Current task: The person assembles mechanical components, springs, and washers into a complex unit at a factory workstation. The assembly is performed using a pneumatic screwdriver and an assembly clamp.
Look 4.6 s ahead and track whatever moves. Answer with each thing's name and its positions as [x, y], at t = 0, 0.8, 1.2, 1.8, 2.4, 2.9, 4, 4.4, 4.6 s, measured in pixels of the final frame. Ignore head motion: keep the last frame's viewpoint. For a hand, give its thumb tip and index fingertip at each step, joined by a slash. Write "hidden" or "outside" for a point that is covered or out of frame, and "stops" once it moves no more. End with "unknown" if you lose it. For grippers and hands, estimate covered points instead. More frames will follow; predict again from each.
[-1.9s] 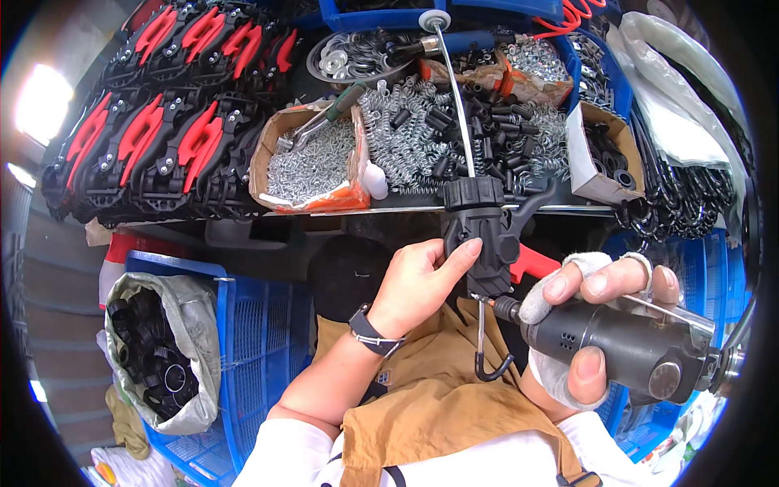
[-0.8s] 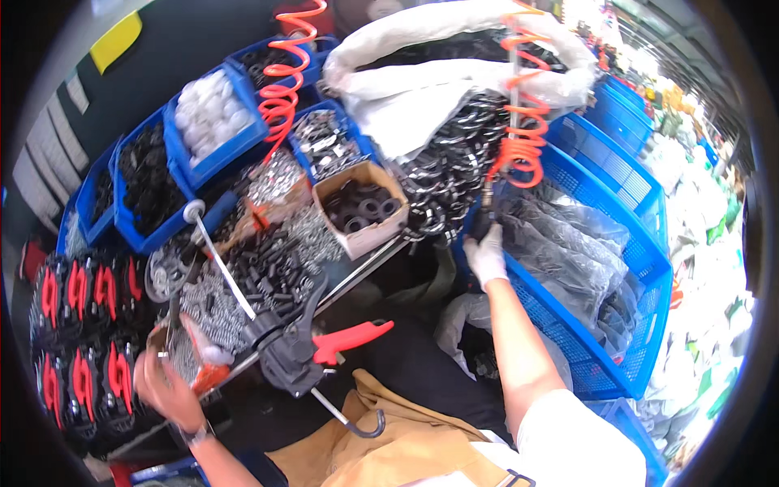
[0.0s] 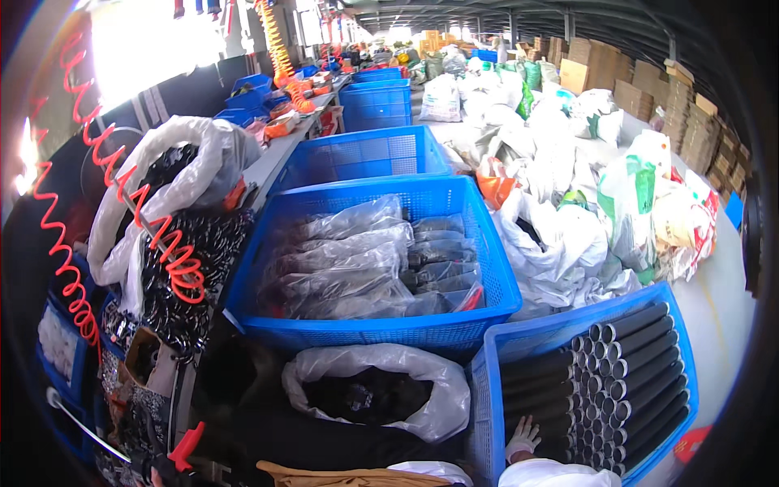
black and red caulking gun body with plunger rod: [164, 469] [255, 424] [238, 431] [156, 415] hidden hidden hidden hidden hidden
black barrel tube: hidden [516, 308] [336, 368] [202, 439] outside outside outside outside [152, 486]
black threaded end cap: hidden hidden hidden hidden hidden hidden [254, 458] [223, 454] [199, 428]
left hand: [155, 470]/[137, 466] [265, 444]/[239, 417] [260, 460]/[235, 408] [146, 449]/[133, 407] unknown
right hand: [508, 446]/[525, 417] [506, 338]/[524, 290] [332, 367]/[295, 371] [244, 456]/[213, 411] [247, 384]/[248, 372] [252, 377]/[245, 366] [263, 468]/[255, 474] [240, 473]/[217, 456] [199, 433]/[195, 424]

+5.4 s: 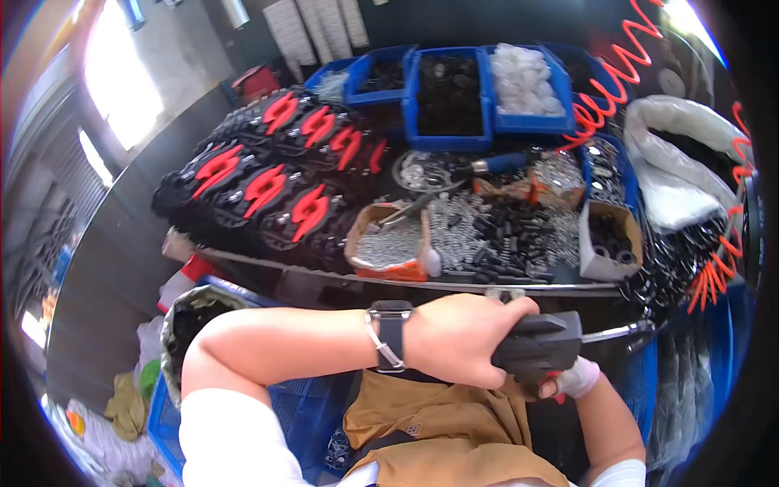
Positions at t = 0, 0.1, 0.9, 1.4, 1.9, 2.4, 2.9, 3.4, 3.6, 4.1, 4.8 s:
black and red caulking gun body with plunger rod: [536, 343] [533, 342] [628, 107] hidden hidden hidden [680, 253] [719, 152] [646, 72] [109, 387] [237, 451]
black barrel tube: [531, 380] [511, 387] [635, 246] [657, 395] [660, 374] [693, 387] [668, 372] [681, 354] [613, 303] [187, 384] [220, 400]
black threaded end cap: hidden hidden [608, 336] [599, 379] [601, 383] hidden hidden hidden [529, 446] [271, 398] [210, 363]
clear plastic sleeve bag: hidden hidden hidden [675, 209] [679, 197] [687, 168] [678, 281] [692, 208] [625, 210] [157, 374] [221, 407]
left hand: [496, 376]/[527, 315] [493, 373]/[524, 309] [666, 163]/[637, 133] [673, 198]/[671, 193] [676, 179]/[678, 173] [657, 153]/[683, 129] [644, 459]/[659, 460] [610, 386]/[610, 388] [506, 436]/[510, 437] [175, 386]/[161, 377] [230, 424]/[219, 414]
right hand: [544, 395]/[505, 355] [535, 398]/[503, 361] [593, 329]/[644, 290] [612, 387]/[653, 374] [607, 384]/[634, 370] [630, 472]/[640, 423] [645, 441]/[642, 416] [676, 418]/[655, 355] [588, 394]/[557, 303] [247, 383]/[243, 339] [277, 439]/[261, 450]

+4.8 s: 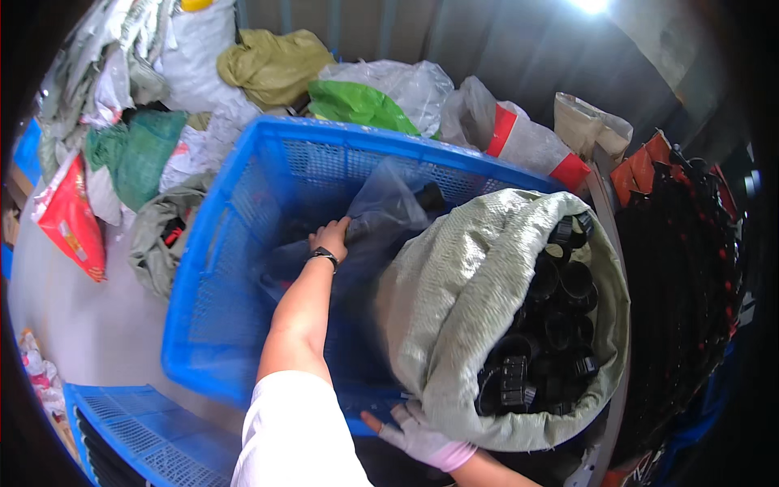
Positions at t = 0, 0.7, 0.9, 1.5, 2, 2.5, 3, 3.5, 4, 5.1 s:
black and red caulking gun body with plunger rod: [296, 262] [314, 253] [309, 248] hidden hidden hidden hidden hidden hidden hidden
black barrel tube: [371, 224] [372, 251] [370, 243] hidden hidden hidden hidden hidden hidden hidden
clear plastic sleeve bag: [359, 225] [352, 255] [350, 249] hidden hidden hidden hidden hidden hidden hidden
black and red caulking gun handle: hidden hidden hidden hidden [715, 331] hidden hidden outside hidden hidden
left hand: [338, 246]/[347, 223] [367, 256]/[371, 251] [359, 266]/[366, 251] [440, 54]/[446, 20] [715, 354]/[716, 346] unknown
right hand: [400, 428]/[367, 412] [381, 313]/[362, 290] [323, 379]/[302, 355] [362, 421]/[346, 403] outside outside outside unknown

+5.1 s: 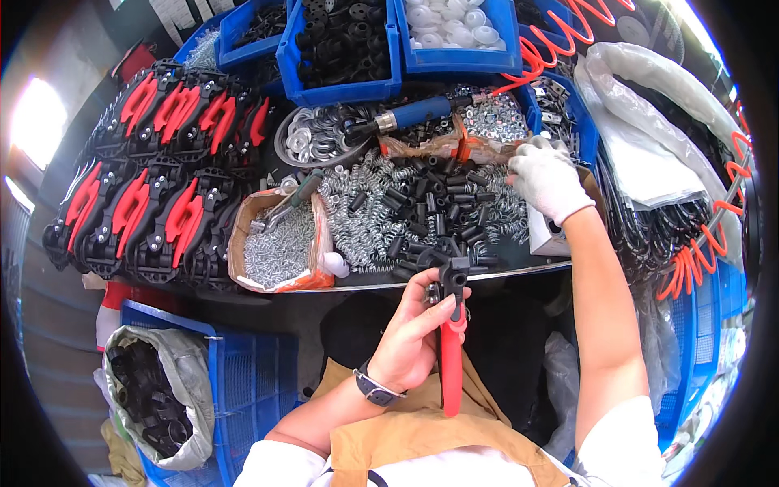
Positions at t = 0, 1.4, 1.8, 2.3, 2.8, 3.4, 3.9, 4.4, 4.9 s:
black and red caulking gun handle: [452, 298] [461, 296] [482, 198] [472, 194] [465, 208] [460, 206] [460, 196] [459, 200] [467, 201]
steel coil spring: [512, 178] [466, 274] [491, 171] [482, 165] [486, 182] [484, 179] [480, 174] [482, 180] [480, 173]
left hand: [448, 302]/[443, 273] [448, 286]/[458, 268] [485, 180]/[480, 171] [471, 168]/[464, 168] [469, 185]/[462, 175] [467, 177]/[461, 170] [471, 167]/[464, 162] [468, 172]/[462, 170] [472, 175]/[465, 169]
right hand: [511, 181]/[517, 172] [472, 277]/[478, 273] [503, 159]/[505, 170] [489, 182]/[495, 164] [507, 185]/[501, 171] [477, 243]/[465, 227] [495, 169]/[485, 175] [482, 207]/[477, 198] [483, 185]/[497, 172]

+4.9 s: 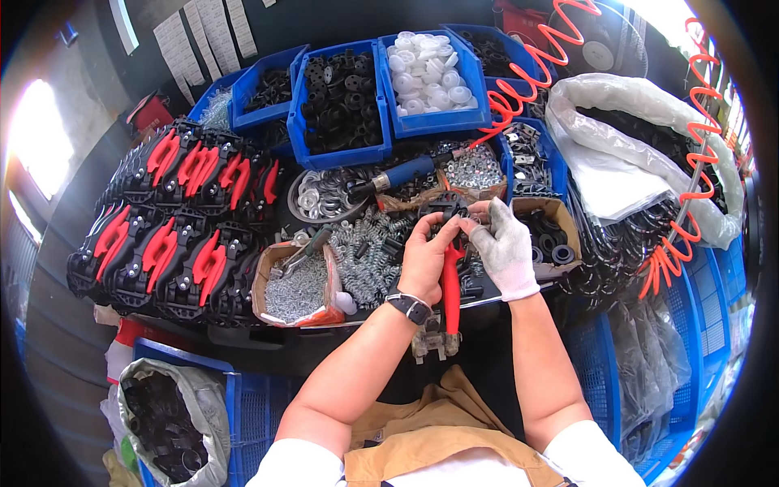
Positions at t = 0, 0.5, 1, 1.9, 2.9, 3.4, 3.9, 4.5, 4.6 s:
black and red caulking gun handle: [452, 240] [429, 228] [395, 324] [442, 355] [455, 357] [450, 352] [449, 353] [463, 388] [467, 389]
steel coil spring: [460, 215] [428, 204] [384, 302] hidden hidden hidden hidden hidden hidden
slotted metal release plate: hidden hidden [513, 137] [469, 358] [476, 375] [469, 376] [470, 375] [478, 392] [478, 391]
left hand: [454, 217]/[449, 214] [418, 210]/[423, 213] [369, 303]/[390, 289] [443, 362]/[443, 330] [451, 368]/[455, 336] [443, 355]/[446, 328] [442, 365]/[445, 332] [464, 404]/[487, 353] [468, 403]/[487, 355]
right hand: [463, 225]/[474, 213] [478, 223]/[473, 216] [521, 160]/[516, 154] [471, 409]/[478, 398] [486, 414]/[487, 410] [484, 410]/[485, 407] [478, 409]/[482, 408] [490, 399]/[485, 377] [494, 397]/[492, 376]

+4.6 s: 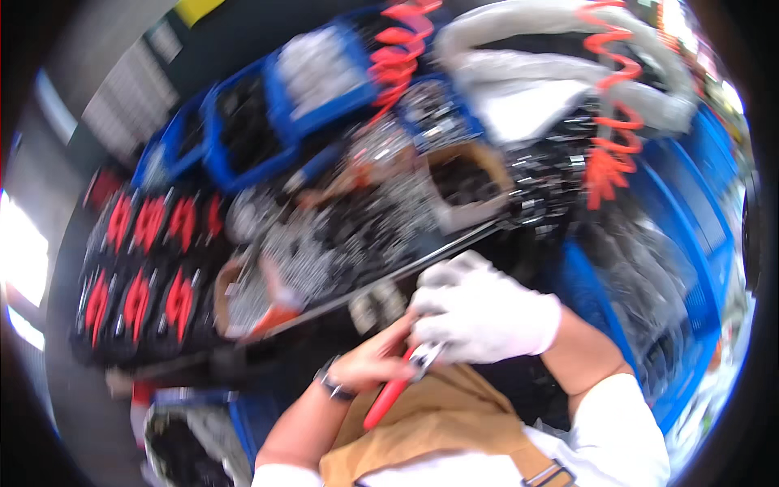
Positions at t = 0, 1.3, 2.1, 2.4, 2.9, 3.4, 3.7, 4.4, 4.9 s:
black and red caulking gun handle: [411, 356] [455, 279] [415, 302] [423, 334] [352, 323] [266, 313] [214, 286] [205, 374] [208, 376]
slotted metal release plate: [425, 356] [446, 276] [412, 280] [423, 313] [342, 300] [263, 303] [240, 287] hidden hidden
long steel rod: hidden hidden [506, 259] [265, 252] [270, 310] [419, 286] [409, 263] [267, 399] [256, 393]
left hand: [419, 369]/[433, 317] [445, 285]/[446, 258] [414, 292]/[409, 263] [418, 325]/[417, 304] [342, 320]/[339, 292] [266, 318]/[249, 287] [243, 302]/[204, 276] [212, 376]/[188, 347] [236, 385]/[184, 333]
right hand: [438, 358]/[424, 337] [645, 192]/[641, 192] [623, 325]/[635, 310] [420, 369]/[455, 318] [461, 332]/[473, 320] [567, 292]/[575, 284] [555, 276]/[555, 262] [348, 172]/[351, 164] [357, 155]/[362, 147]

